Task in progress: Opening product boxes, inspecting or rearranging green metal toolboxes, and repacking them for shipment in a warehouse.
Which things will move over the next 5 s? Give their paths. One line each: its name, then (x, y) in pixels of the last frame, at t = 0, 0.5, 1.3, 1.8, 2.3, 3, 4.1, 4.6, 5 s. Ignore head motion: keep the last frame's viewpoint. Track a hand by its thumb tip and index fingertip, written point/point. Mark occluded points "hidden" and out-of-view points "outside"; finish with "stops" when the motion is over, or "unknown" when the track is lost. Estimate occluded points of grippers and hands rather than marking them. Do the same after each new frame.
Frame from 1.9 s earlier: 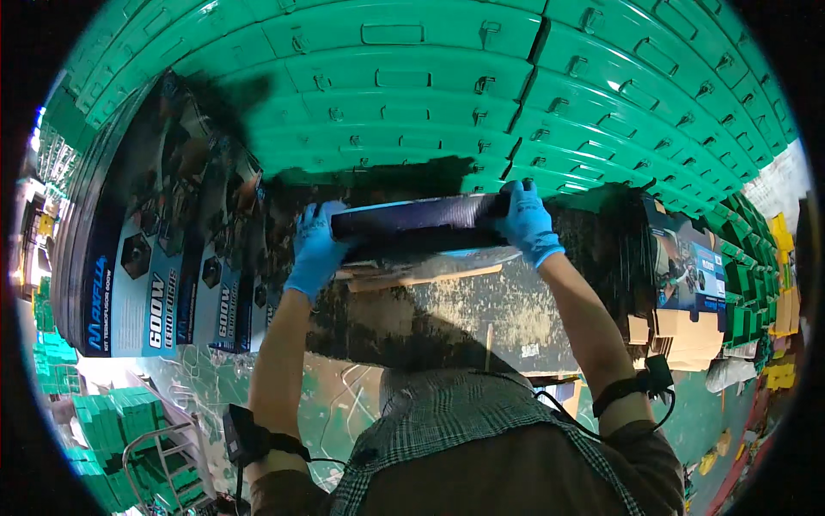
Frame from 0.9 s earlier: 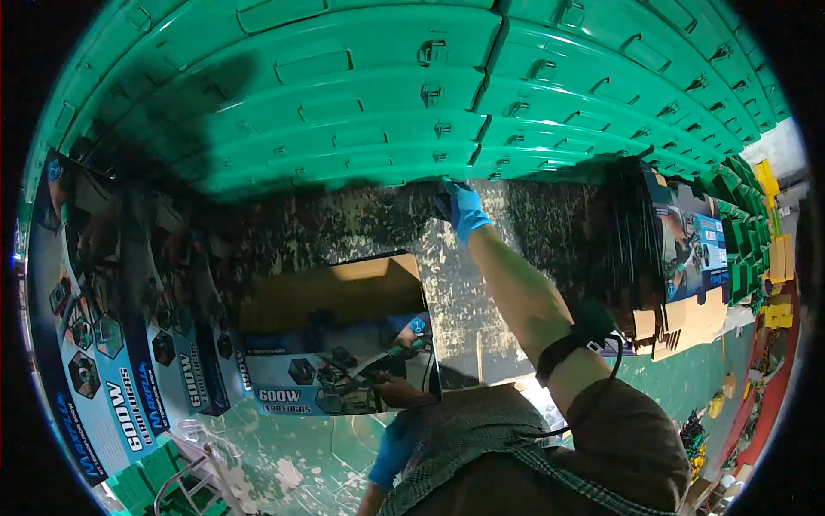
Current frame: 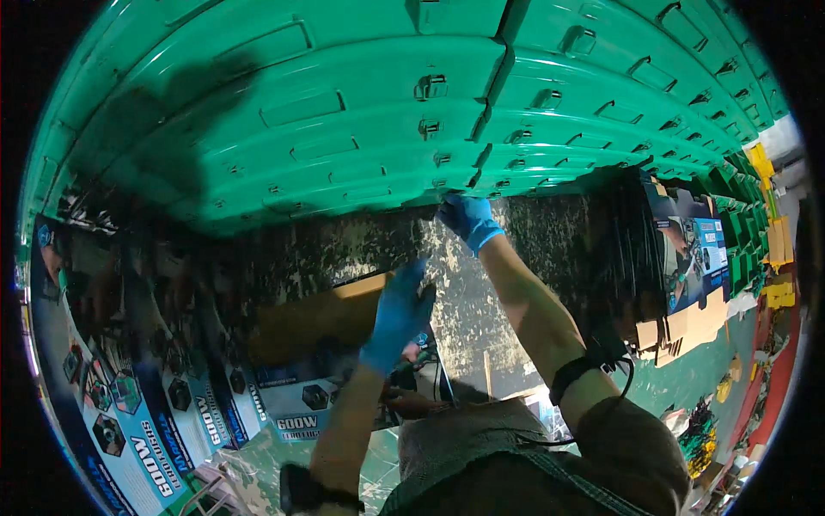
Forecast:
printed 600W product carton: (338, 361) (338, 361) (375, 313) (402, 279) (414, 291) (419, 272) (423, 289) (413, 265) (420, 278)
green metal toolbox: hidden hidden hidden hidden (463, 268) (411, 287) (420, 291) (420, 291) hidden
left hand: (431, 289)/(424, 264) (420, 233)/(417, 206) (388, 307)/(383, 279) (408, 326)/(406, 305) (445, 319)/(461, 305) (415, 321)/(421, 304) (288, 281)/(250, 269) (250, 233)/(295, 222) (351, 311)/(342, 254)
right hand: (444, 187)/(448, 185) (431, 213)/(440, 210) unknown

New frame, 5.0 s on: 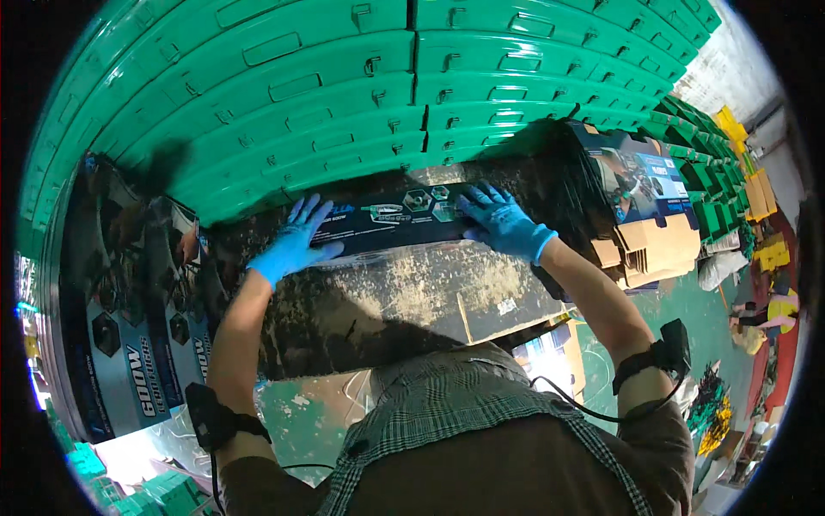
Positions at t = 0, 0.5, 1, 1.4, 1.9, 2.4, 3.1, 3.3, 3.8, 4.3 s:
printed 600W product carton: (393, 222) (392, 218) (395, 219) (398, 218) (354, 272) (254, 291) stops
printed 600W product carton: (641, 200) (641, 200) (641, 200) (641, 200) (641, 200) (657, 206) (422, 207) (399, 214) (449, 212) (467, 214)
left hand: (337, 250)/(329, 206) (332, 253)/(327, 206) (345, 277)/(327, 213) (389, 263)/(374, 195) (383, 276)/(358, 235) (305, 265)/(288, 250) (257, 246)/(251, 229) (263, 279)/(258, 264) (333, 262)/(326, 226) (367, 263)/(347, 209)
right hand: (465, 235)/(461, 199) (469, 218)/(459, 197) (450, 260)/(438, 228) (412, 254)/(402, 242) (469, 212)/(495, 166) (602, 199)/(615, 197) (518, 119)/(549, 97) (489, 144)/(506, 124) (556, 169)/(557, 149) (572, 181)/(575, 155)

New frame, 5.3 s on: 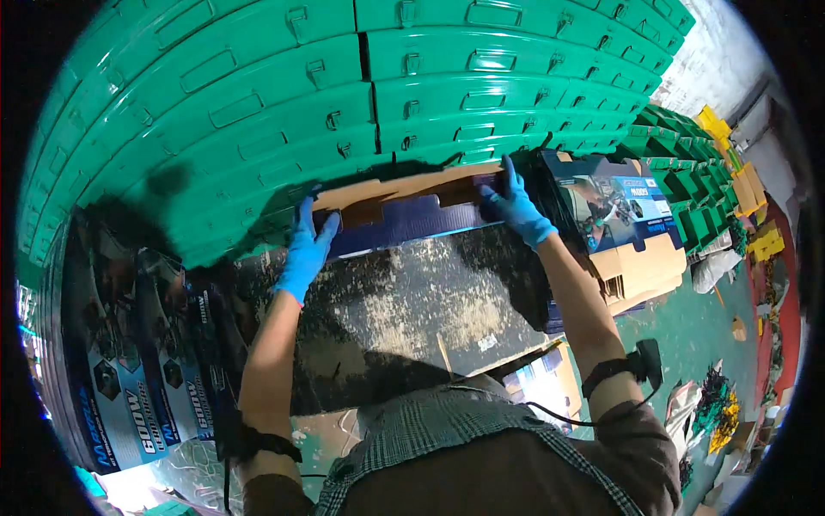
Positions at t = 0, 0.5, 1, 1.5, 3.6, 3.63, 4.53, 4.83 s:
printed 600W product carton: (410, 217) (417, 199) (427, 183) (372, 243) (381, 262) (379, 261) (385, 258) (385, 254)
green metal toolbox: hidden hidden outside outside (389, 258) (388, 261) hidden hidden
left hand: (342, 215)/(320, 193) (361, 215)/(337, 184) (360, 268)/(315, 211) (379, 279)/(385, 254) (322, 293)/(319, 233) (321, 289)/(317, 232) (363, 297)/(354, 232) (370, 279)/(359, 230)
right hand: (491, 183)/(508, 156) (477, 195)/(487, 148) (534, 105)/(520, 85) outside (452, 252)/(450, 220) (450, 247)/(450, 219) (401, 281)/(394, 271) (404, 273)/(401, 252)

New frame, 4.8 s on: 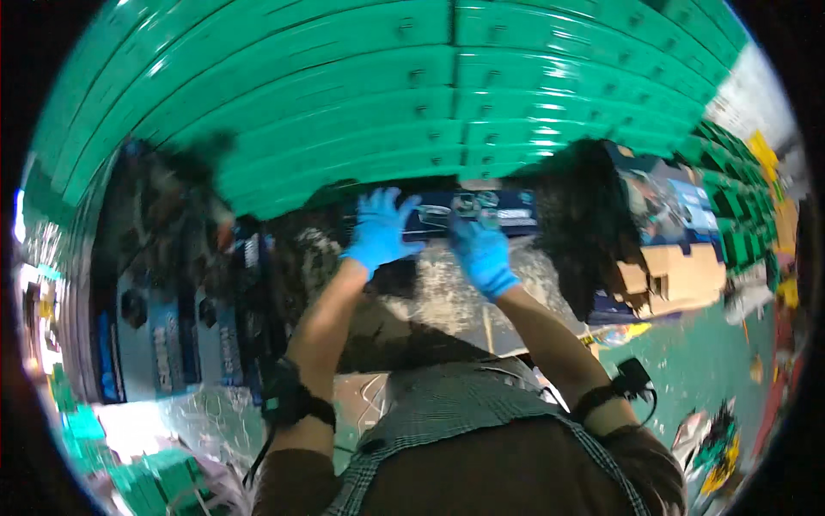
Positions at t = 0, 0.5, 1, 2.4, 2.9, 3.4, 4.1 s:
printed 600W product carton: (445, 217) (277, 310) (280, 289) (364, 253) stops
printed 600W product carton: (670, 230) (670, 230) (670, 230) (623, 232) (435, 207) (444, 209) (450, 206)
left hand: (420, 247)/(414, 197) (329, 354)/(275, 344) (273, 370)/(257, 368) (518, 132)/(536, 147) (301, 296)/(293, 274) (329, 265)/(309, 235) (373, 219)/(350, 194)
right hand: (454, 245)/(453, 223) (318, 290)/(330, 265) (295, 333)/(292, 313) (587, 316)/(576, 280) (543, 126)/(547, 115) (539, 162)/(545, 139) (527, 185)/(546, 149)

